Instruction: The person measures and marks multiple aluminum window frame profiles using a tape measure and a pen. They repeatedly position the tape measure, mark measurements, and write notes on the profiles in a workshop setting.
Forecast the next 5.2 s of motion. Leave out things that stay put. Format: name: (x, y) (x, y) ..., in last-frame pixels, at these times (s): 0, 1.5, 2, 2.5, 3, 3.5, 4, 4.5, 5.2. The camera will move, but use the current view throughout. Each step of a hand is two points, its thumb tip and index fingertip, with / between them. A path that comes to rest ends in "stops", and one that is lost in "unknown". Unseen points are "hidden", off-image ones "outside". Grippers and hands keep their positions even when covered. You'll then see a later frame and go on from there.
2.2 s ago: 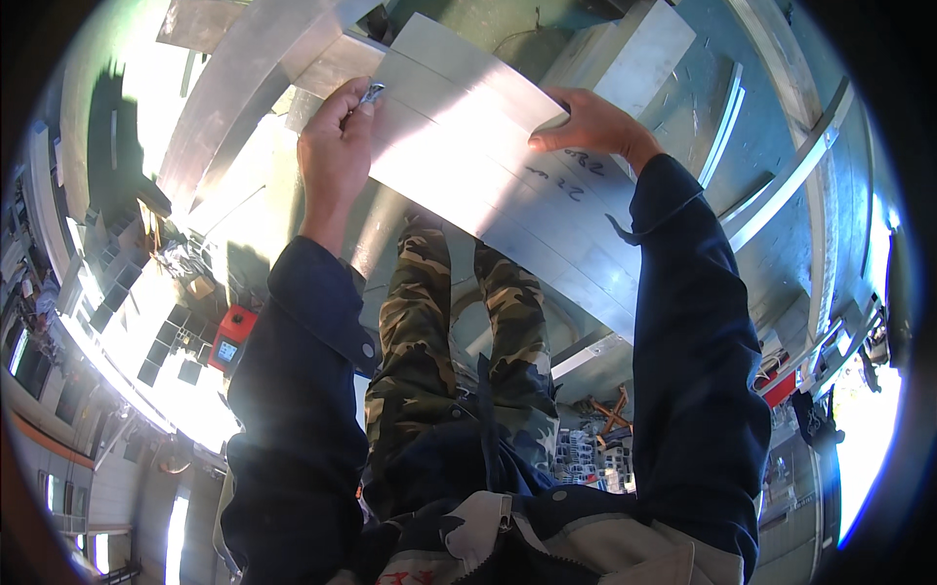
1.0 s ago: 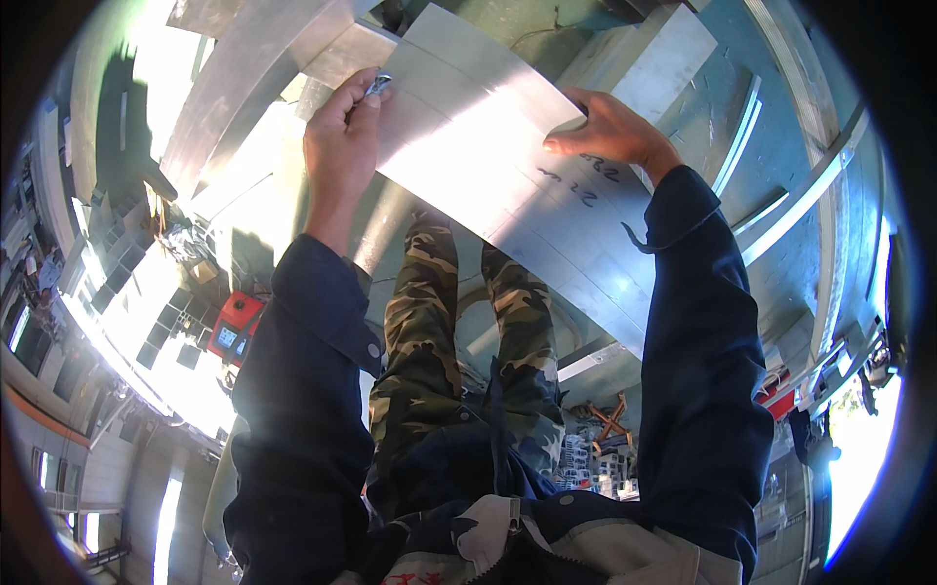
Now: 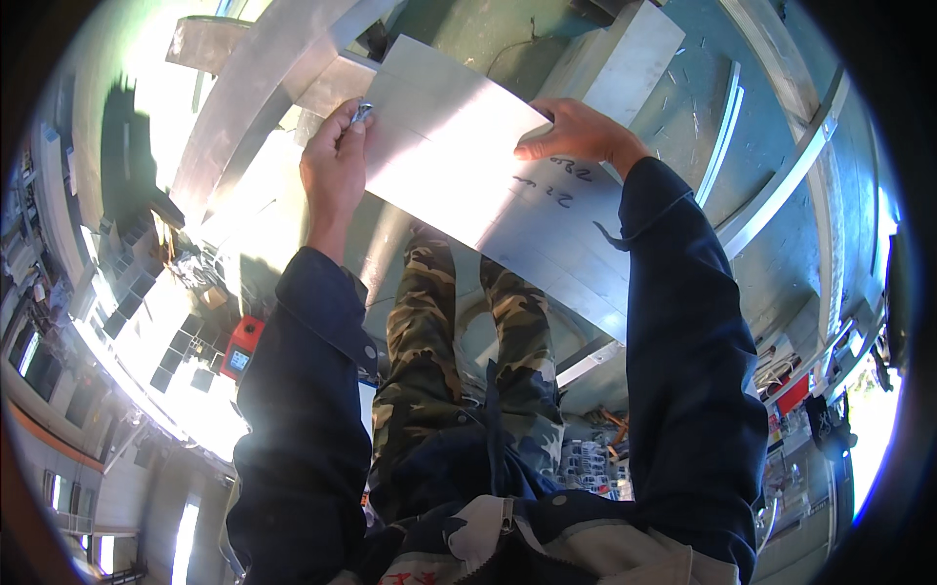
red tape measure: (360, 114) (429, 201) (463, 183) (491, 191) (442, 155) (424, 145) stops
bundle of curved aluminum profiles: (589, 246) (682, 297) stops
left hand: (356, 122)/(359, 102) (408, 156)/(416, 151) (380, 111)/(374, 107) (383, 107)/(376, 106) (390, 114)/(374, 112) stops
right hand: (515, 157)/(526, 127) (408, 221)/(429, 169) (444, 192)/(461, 170) (477, 194)/(494, 169) (482, 184)/(474, 157) (485, 195)/(460, 159) (477, 192)/(461, 161) stops

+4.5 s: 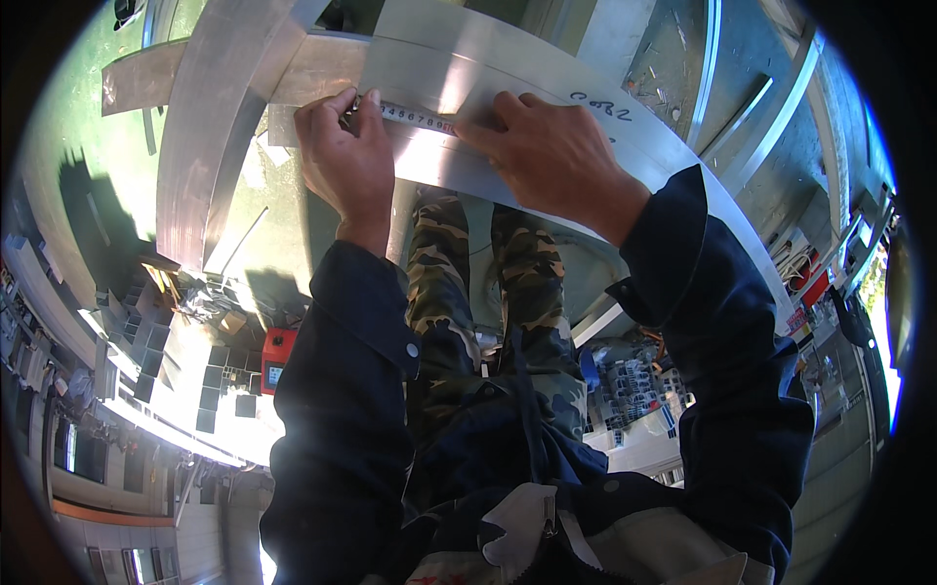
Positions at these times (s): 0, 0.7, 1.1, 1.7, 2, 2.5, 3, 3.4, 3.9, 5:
red tape measure: (419, 118) (418, 118) (409, 123) (480, 276) (513, 327) (538, 366) (536, 388) (495, 399) (479, 374) (645, 395)
marking pen: hidden hidden hidden hidden hidden hidden hidden hidden (563, 407) (669, 397)
left hand: (374, 94)/(354, 98) (371, 95)/(353, 96) (360, 113)/(339, 93) (478, 274)/(497, 275) (514, 305)/(526, 310) (536, 345)/(537, 348) (538, 357)/(540, 359) (500, 344)/(507, 350) (505, 350)/(504, 357) (657, 379)/(644, 381)
right hand: (497, 154)/(464, 121) (497, 149)/(462, 122) (490, 165)/(453, 135) (481, 325)/(486, 293) (520, 357)/(524, 332) (545, 399)/(547, 380) (534, 421)/(546, 401) (514, 440)/(537, 416) (557, 413)/(568, 394) (667, 401)/(670, 391)

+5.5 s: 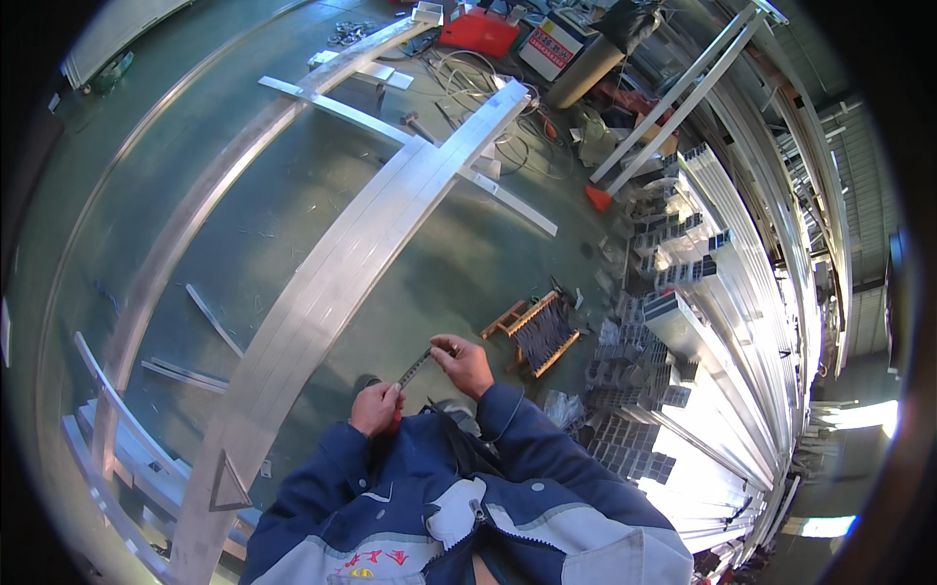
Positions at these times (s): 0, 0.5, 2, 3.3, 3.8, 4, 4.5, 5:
red tape measure: (394, 414) (424, 235) (417, 179) stops
marking pen: (449, 348) (450, 185) (436, 154) stops
left hand: (395, 385)/(400, 400) (417, 212)/(412, 217) (415, 178)/(414, 177) (414, 180)/(412, 180) stops
right hand: (433, 351)/(433, 344) (441, 191)/(440, 192) (432, 158)/(433, 160) stops

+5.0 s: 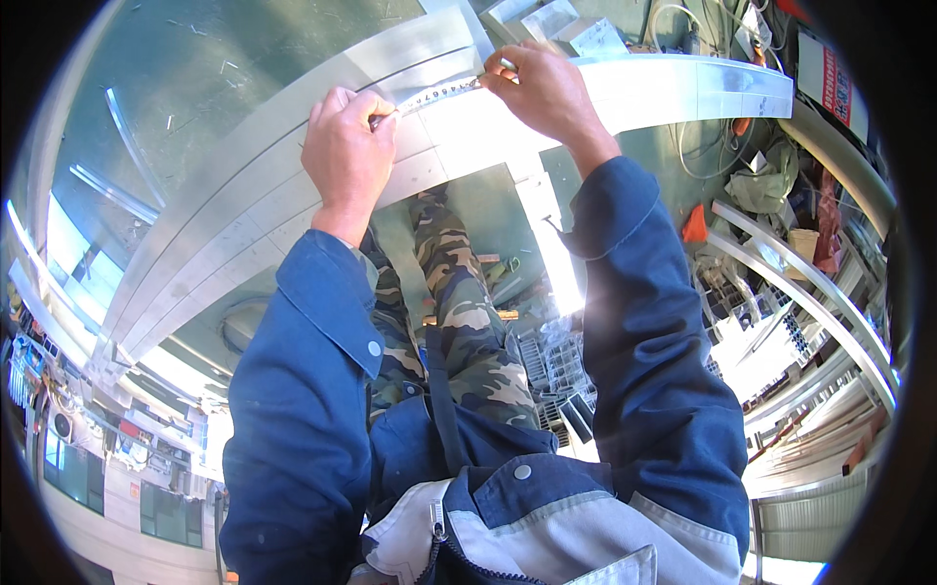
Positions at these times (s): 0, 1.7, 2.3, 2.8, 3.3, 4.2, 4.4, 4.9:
red tape measure: (401, 110) (386, 130) (373, 155) (351, 224) (350, 224) (381, 313) (377, 344) (330, 383)
marking pen: (504, 70) (490, 29) (495, 26) (509, 26) (508, 28) hidden hidden (346, 358)
bundle of curved aluminum profiles: (208, 234) (207, 235) (201, 244) (190, 261) (192, 264) (209, 240) (189, 252) (175, 262)
left hand: (391, 118)/(387, 115) (385, 128)/(379, 127) (374, 156)/(370, 154) (352, 191)/(346, 190) (345, 183)/(340, 184) (376, 276)/(373, 277) (367, 310)/(367, 308) (292, 358)/(303, 352)
right hand: (483, 76)/(490, 66) (453, 37)/(460, 34) (450, 45)/(461, 39) (460, 47)/(470, 45) (459, 48)/(468, 49) (496, 43)/(500, 32) (530, 53)/(533, 38) (328, 376)/(325, 348)

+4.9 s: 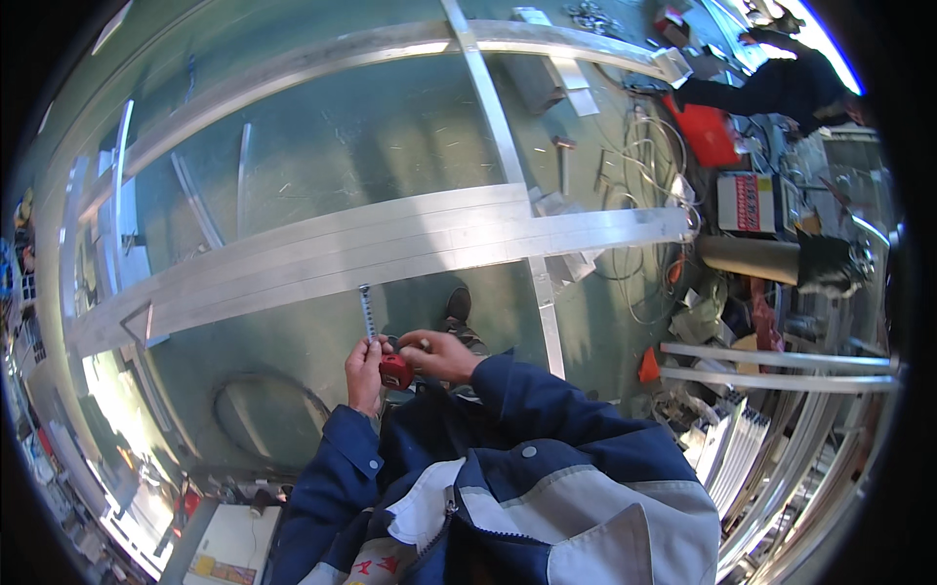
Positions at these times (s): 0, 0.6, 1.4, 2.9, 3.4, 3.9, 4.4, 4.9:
red tape measure: (395, 370) (360, 388) (378, 382) (399, 378) stops
left hand: (375, 341)/(384, 340) (338, 361)/(345, 356) (354, 365)/(360, 358) (375, 363)/(381, 357) stops
right hand: (405, 351)/(402, 342) (355, 410)/(363, 380) (384, 405)/(390, 383) (407, 396)/(411, 378) stops

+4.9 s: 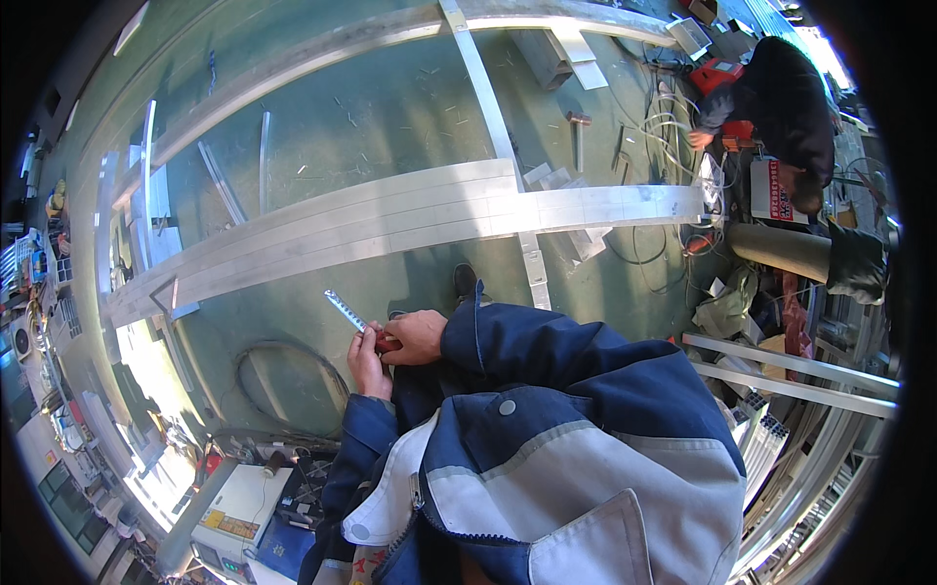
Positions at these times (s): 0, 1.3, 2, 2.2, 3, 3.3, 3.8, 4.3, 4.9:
red tape measure: (385, 344) (384, 327) (362, 358) (363, 359) (355, 367) (359, 377) (328, 400) (296, 419) (277, 457)
marking pen: hidden hidden (389, 344) (388, 344) (383, 347) (372, 333) (313, 334) (256, 369) (218, 393)
left hand: (365, 328)/(373, 323) (371, 307)/(379, 304) (341, 334)/(349, 330) (342, 334)/(349, 331) (336, 345)/(344, 344) (335, 358)/(345, 356) (304, 397)/(308, 391) (279, 421)/(280, 415) (268, 460)/(267, 456)
right hand: (386, 359)/(395, 343) (381, 349)/(394, 331) (380, 354)/(382, 336) (380, 354)/(382, 338) (377, 356)/(378, 344) (366, 343)/(365, 333) (308, 345)/(308, 337) (255, 375)/(256, 370) (218, 398)/(219, 394)

